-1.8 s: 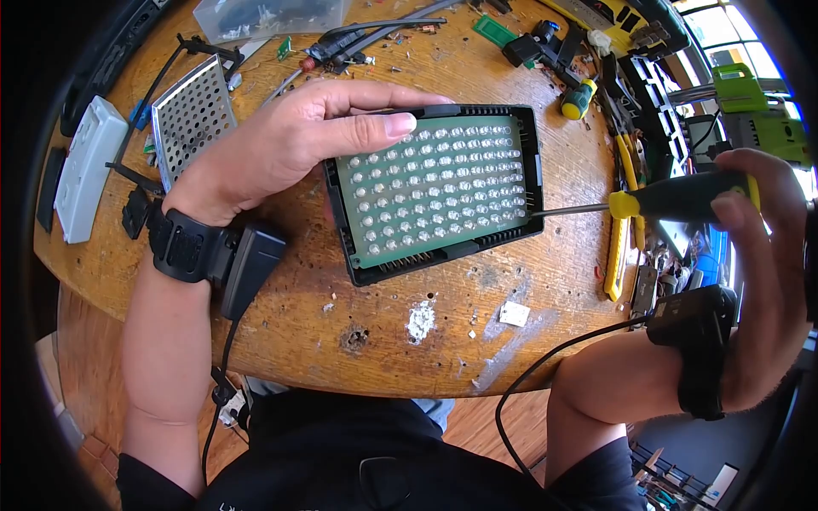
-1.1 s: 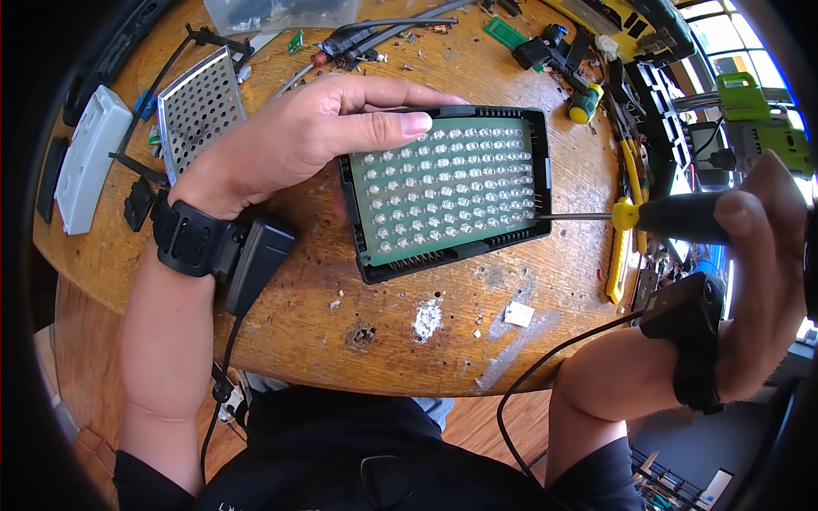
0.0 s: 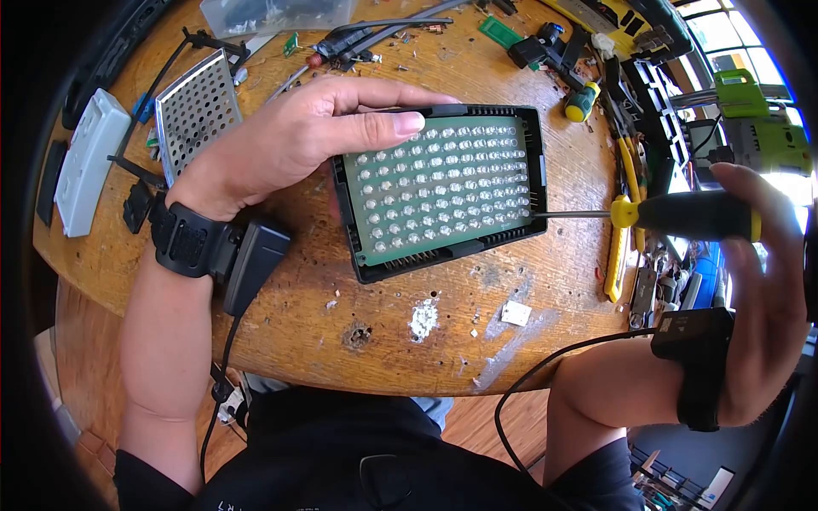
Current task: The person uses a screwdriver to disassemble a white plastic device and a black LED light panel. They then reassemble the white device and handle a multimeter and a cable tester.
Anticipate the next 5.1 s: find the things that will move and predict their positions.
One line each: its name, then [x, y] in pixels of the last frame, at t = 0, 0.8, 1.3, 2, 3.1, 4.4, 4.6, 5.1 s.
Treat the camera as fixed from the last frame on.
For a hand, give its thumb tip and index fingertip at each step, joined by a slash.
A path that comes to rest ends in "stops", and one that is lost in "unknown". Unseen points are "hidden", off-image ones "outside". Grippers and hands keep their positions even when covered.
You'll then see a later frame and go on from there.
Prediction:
long screwdriver with green and yellow handle: [645, 213] [643, 214] [644, 213] [642, 213] [697, 177] [486, 283] [481, 283] [492, 286]
right hand: [736, 243]/[730, 159] [712, 229]/[714, 161] [705, 224]/[712, 165] [742, 232]/[738, 163] [742, 274]/[796, 185] [676, 364]/[644, 252] [671, 370]/[642, 267] [689, 354]/[643, 285]

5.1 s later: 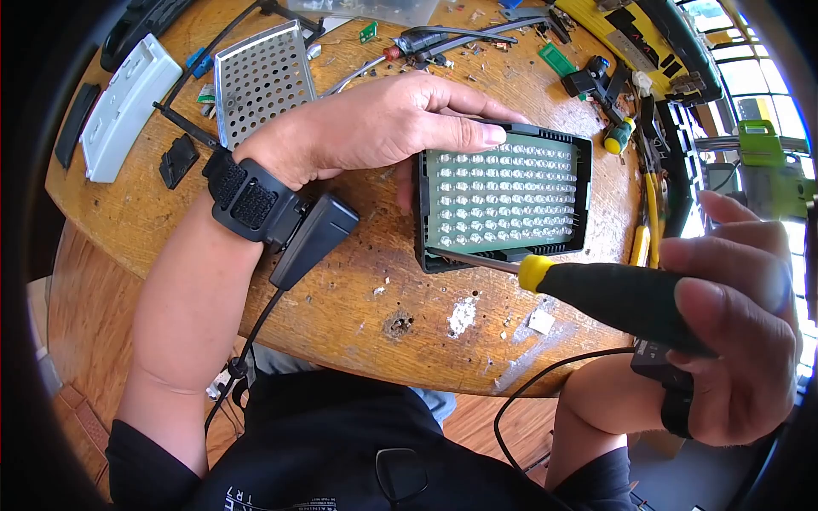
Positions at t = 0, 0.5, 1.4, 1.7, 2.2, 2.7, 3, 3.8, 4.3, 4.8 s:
long screwdriver with green and yellow handle: [569, 281] [562, 283] [537, 293] [549, 320] [553, 306] [555, 294] [562, 306] [560, 311] [578, 281] [569, 269]
right hand: [704, 347]/[685, 283] [669, 376]/[687, 283] [604, 459]/[676, 282] [577, 452]/[676, 296] [635, 391]/[680, 282] [651, 376]/[686, 251] [604, 419]/[693, 251] [576, 438]/[642, 302] [661, 355]/[691, 229] [669, 339]/[684, 180]

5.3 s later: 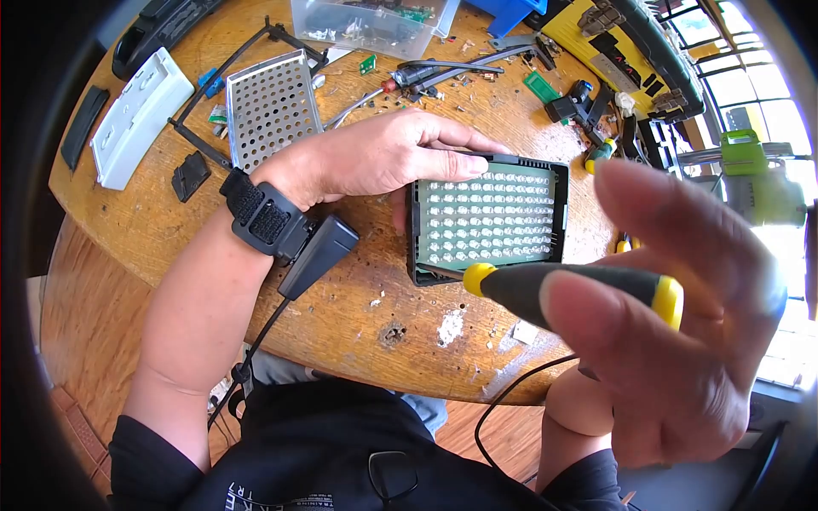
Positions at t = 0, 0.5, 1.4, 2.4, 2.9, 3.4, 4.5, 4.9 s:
long screwdriver with green and yellow handle: [516, 286] [502, 303] [506, 319] [516, 301] [503, 321] [506, 302] [500, 313] [506, 305]
right hand: [554, 339]/[561, 281] [506, 407]/[509, 414] [525, 409]/[523, 407] [527, 388]/[555, 361] [554, 417]/[544, 371] [541, 383]/[573, 304] [525, 425]/[519, 422] [526, 399]/[541, 400]

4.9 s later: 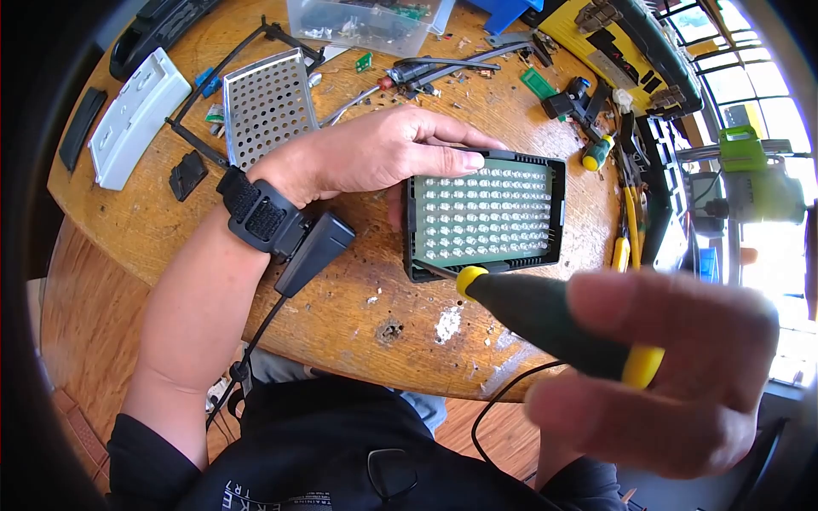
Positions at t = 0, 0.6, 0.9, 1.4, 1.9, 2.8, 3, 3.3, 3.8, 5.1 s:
black LED light panel: [485, 214] [485, 215] [485, 214] [484, 215] [484, 215] [481, 210] [482, 211] [483, 211] [484, 205] [454, 15]
long screwdriver with green and yellow handle: [509, 299] [501, 308] [505, 320] [503, 317] [492, 317] [481, 298] [497, 309] [504, 301] [494, 330] [598, 182]
right hand: [530, 395]/[547, 395] [564, 395]/[556, 415] [542, 440]/[564, 365] [507, 427]/[530, 368] [543, 429]/[568, 325] [587, 395]/[630, 207] [589, 393]/[644, 261] [579, 348]/[625, 286] [572, 322]/[619, 323] [646, 236]/[622, 198]

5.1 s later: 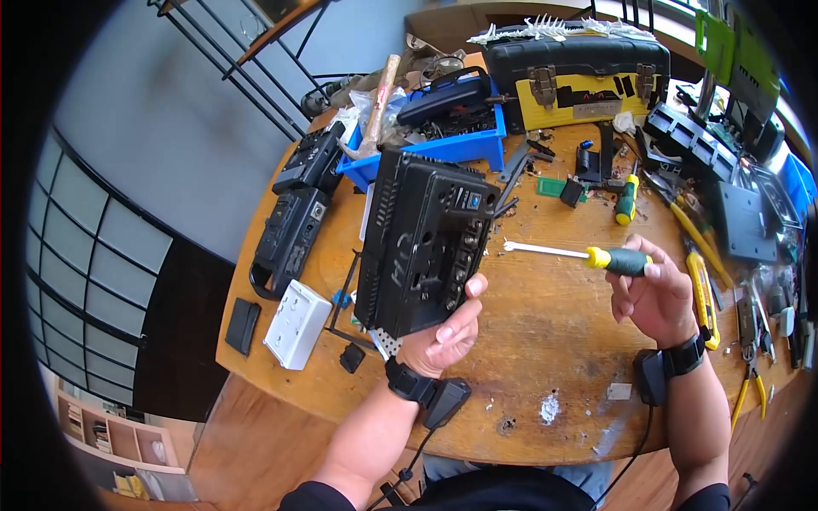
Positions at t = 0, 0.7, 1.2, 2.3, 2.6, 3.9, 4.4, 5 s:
black LED light panel: [424, 243] [504, 290] [547, 293] [541, 270] [536, 274] [529, 285] stops
long screwdriver with green and yellow handle: [591, 257] [637, 259] [671, 251] [663, 244] [659, 244] [664, 251] stops
left hand: [428, 266]/[474, 267] [490, 304]/[529, 335] [505, 313]/[558, 352] [421, 282]/[513, 262] [410, 285]/[500, 262] [397, 286]/[483, 263] [411, 283]/[485, 262] unknown
right hand: [654, 266]/[622, 249] [632, 284]/[605, 260] [631, 264]/[612, 290] [628, 257]/[603, 272] [626, 269]/[605, 285] [623, 293]/[593, 282] [619, 291]/[597, 289] [618, 291]/[599, 290]

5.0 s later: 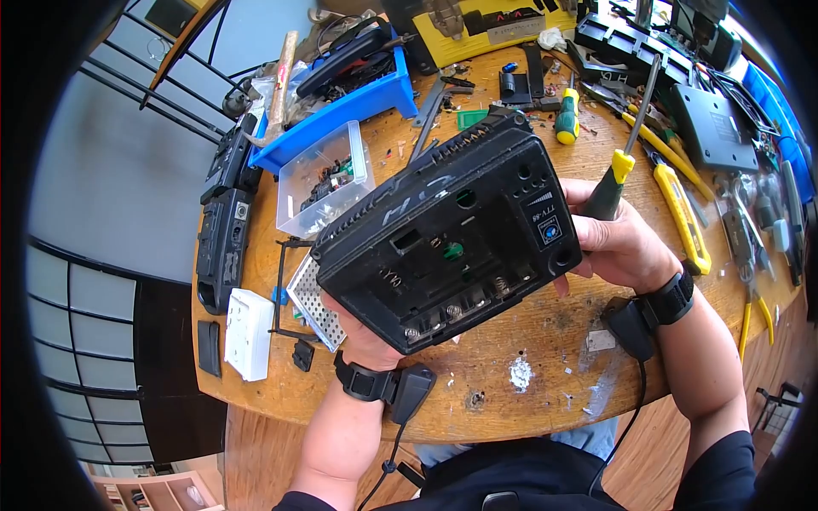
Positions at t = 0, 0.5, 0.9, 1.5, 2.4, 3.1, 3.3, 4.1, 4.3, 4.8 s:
black LED light panel: [449, 236] [448, 237] [448, 236] [447, 237] [450, 209] [458, 216] [456, 211] [385, 176] [388, 177] [396, 180]
long screwdriver with green and yellow handle: [624, 162] [623, 162] [623, 163] [622, 164] [625, 153] [633, 159] [631, 156] [505, 234] [503, 232] [512, 225]
right hand: [567, 223]/[543, 226] [567, 223]/[546, 229] [566, 220]/[543, 227] [567, 221]/[545, 228] [564, 200]/[534, 197] [576, 204]/[535, 179] [576, 194]/[532, 171] [534, 238]/[521, 255] [528, 238]/[523, 255] [543, 227]/[529, 248]

